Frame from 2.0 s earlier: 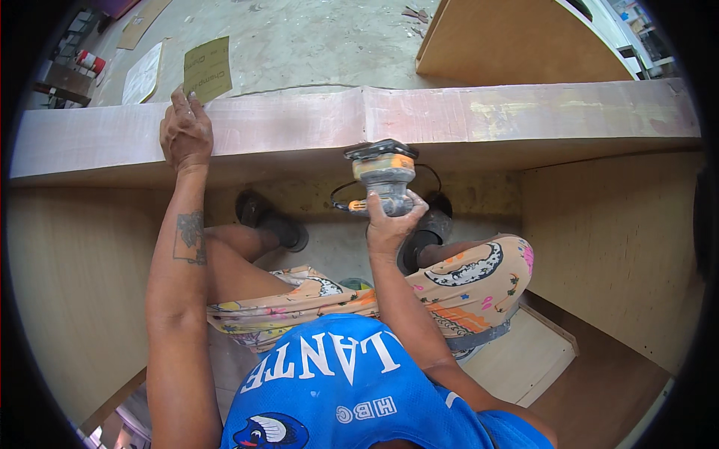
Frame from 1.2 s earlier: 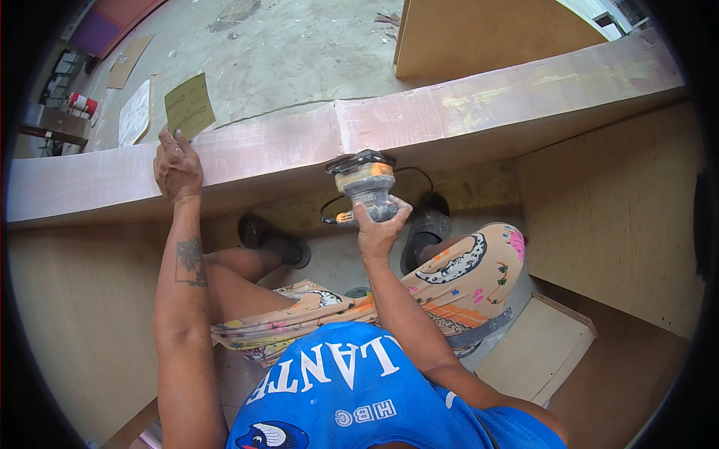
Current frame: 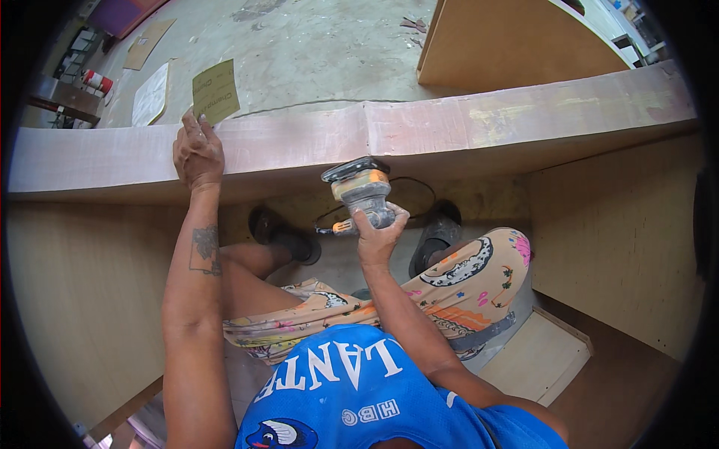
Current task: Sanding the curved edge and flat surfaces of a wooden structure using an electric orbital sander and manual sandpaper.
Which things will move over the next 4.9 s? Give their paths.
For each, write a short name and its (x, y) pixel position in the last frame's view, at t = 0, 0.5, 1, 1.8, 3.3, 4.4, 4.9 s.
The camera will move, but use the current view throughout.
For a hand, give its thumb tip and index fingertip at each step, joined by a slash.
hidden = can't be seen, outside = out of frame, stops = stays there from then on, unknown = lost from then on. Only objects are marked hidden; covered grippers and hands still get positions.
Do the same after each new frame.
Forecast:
grey and orange electric sander: (362, 190) (374, 188) (364, 189) (363, 188) (379, 187) (375, 186) (369, 187)
right hand: (356, 210)/(386, 204) (368, 207)/(397, 202) (362, 207)/(389, 203) (364, 208)/(388, 203) (379, 203)/(398, 200) (367, 205)/(398, 201) (360, 207)/(392, 203)

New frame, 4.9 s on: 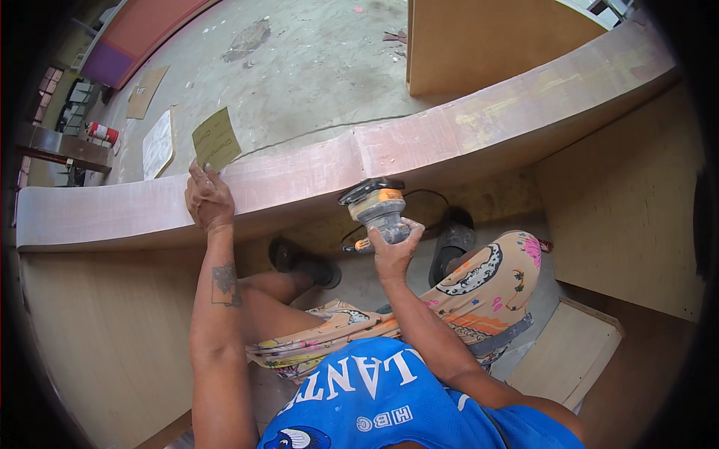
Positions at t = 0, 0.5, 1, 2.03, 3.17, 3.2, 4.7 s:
grey and orange electric sander: (377, 208) (376, 207) (375, 208) (338, 231) (351, 165) (350, 167) (345, 163)
left hand: (207, 168)/(198, 161) (208, 169)/(199, 161) (207, 168)/(199, 161) (213, 167)/(205, 159) (224, 161)/(217, 147) stops
right hand: (372, 228)/(402, 220) (372, 228)/(401, 220) (372, 228)/(399, 221) (348, 256)/(364, 223) (368, 157)/(328, 154) (368, 160)/(328, 156) (347, 156)/(319, 151)

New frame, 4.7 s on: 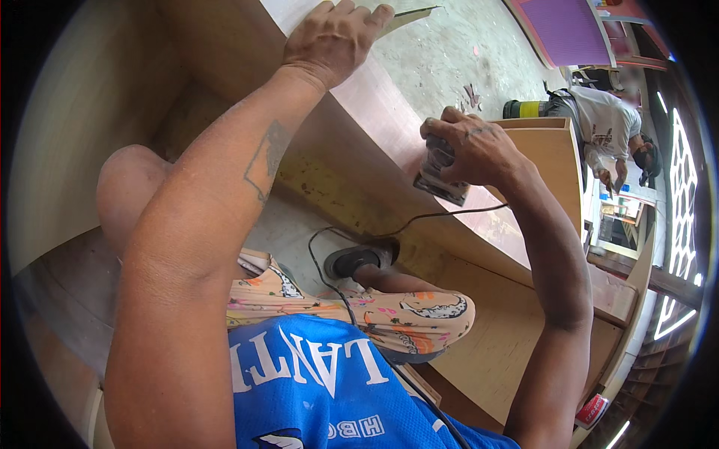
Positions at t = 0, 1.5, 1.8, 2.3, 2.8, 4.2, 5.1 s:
grey and orange electric sander: (443, 171) (399, 124) (423, 143) (434, 161) (419, 169) (342, 49) (325, 18)
olive-backed sandpaper sheet: (407, 18) (384, 12) (388, 11) (394, 15) (397, 18) hidden (118, 36)
left hand: (369, 28)/(377, 10) (355, 12)/outside (354, 12)/(365, 0) (354, 19)/(371, 6) (360, 23)/(374, 10) unknown
right hand: (452, 171)/(432, 135) (410, 140)/(418, 99) (436, 151)/(425, 113) (446, 164)/(426, 130) (431, 176)/(417, 138) (358, 71)/(370, 19) (347, 42)/outside

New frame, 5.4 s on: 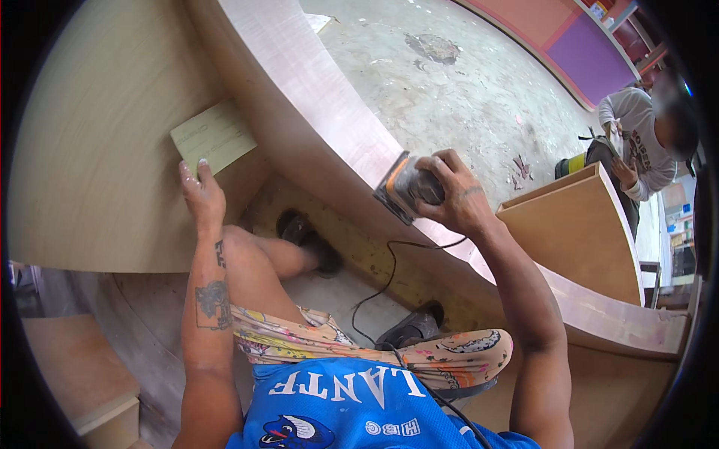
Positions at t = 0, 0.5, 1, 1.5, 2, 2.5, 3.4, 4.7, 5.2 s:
grey and orange electric sander: (408, 186) (354, 117) (419, 200) (431, 198) (411, 188) (379, 148) (295, 30) (335, 87) outside
olive-backed sandpaper sheet: (213, 138) (210, 132) (213, 132) (206, 142) (216, 142) (219, 135) (226, 136) (233, 150) (232, 154)
left hand: (201, 159)/(192, 158) (203, 149)/(188, 148) (205, 150)/(189, 148) (194, 163)/(189, 159) (204, 162)/(201, 159) (211, 152)/(209, 150) (218, 152)/(208, 148) (220, 167)/(209, 162) (221, 170)/(213, 164)
right hand: (421, 199)/(420, 163) (353, 136)/(366, 90) (422, 214)/(433, 172) (436, 214)/(443, 173) (420, 204)/(422, 163) (393, 166)/(397, 121) (308, 35)/outside (350, 97)/(363, 57) outside

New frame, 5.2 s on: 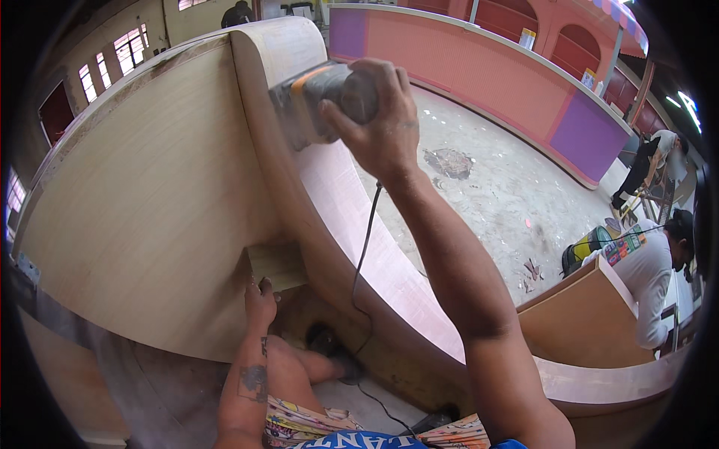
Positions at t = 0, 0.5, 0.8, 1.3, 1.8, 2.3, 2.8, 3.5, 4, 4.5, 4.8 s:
grey and orange electric sander: (320, 103) (388, 278) (425, 314) (345, 215) (324, 179) (404, 303) (381, 276) (345, 225) (360, 241) (350, 199) (415, 284)
olive-backed sandpaper sheet: (276, 267) (280, 268) (278, 269) (281, 268) (280, 269) (281, 264) (279, 265) (271, 269) (269, 271) (265, 272) (262, 273)
right hand: (331, 112)/(358, 73) (396, 290)/(406, 259) (430, 324)/(437, 295) (359, 228)/(368, 197) (336, 191)/(346, 158) (413, 312)/(417, 287) (394, 288)/(397, 263) (359, 235)/(360, 201) (371, 247)/(372, 215) (363, 204)/(373, 169) (420, 292)/(425, 265)

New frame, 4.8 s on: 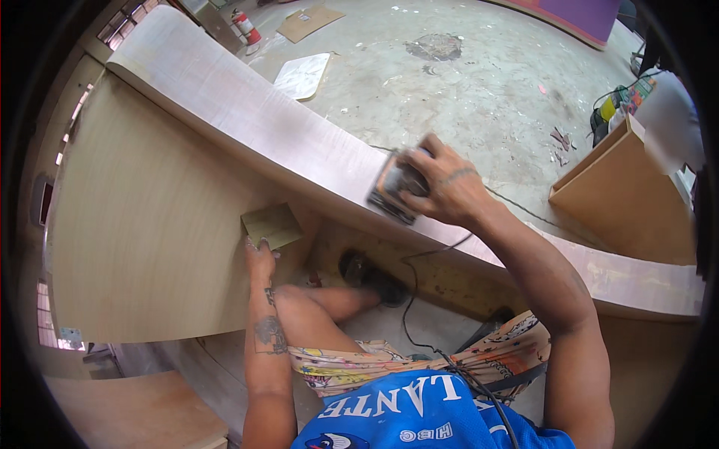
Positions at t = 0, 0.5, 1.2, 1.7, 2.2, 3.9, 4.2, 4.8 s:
grey and orange electric sander: (398, 186) (458, 262) (469, 312) (448, 306) (456, 319) (479, 333) stops
olive-backed sandpaper sheet: (272, 226) (301, 223) (418, 268) stops
left hand: (263, 238)/(260, 231) (286, 229)/(278, 226) (335, 219)/(328, 197) (279, 107)/(266, 69) (422, 200)/(411, 161) (438, 240)/(451, 192) (447, 235)/(453, 188) (479, 240)/(485, 208)
right hand: (407, 194)/(404, 162) (456, 268)/(456, 238) (478, 323)/(479, 292) (459, 322)/(452, 296) (466, 337)/(451, 314) (485, 345)/(484, 317) (483, 347)/(482, 319) (480, 346)/(477, 321)

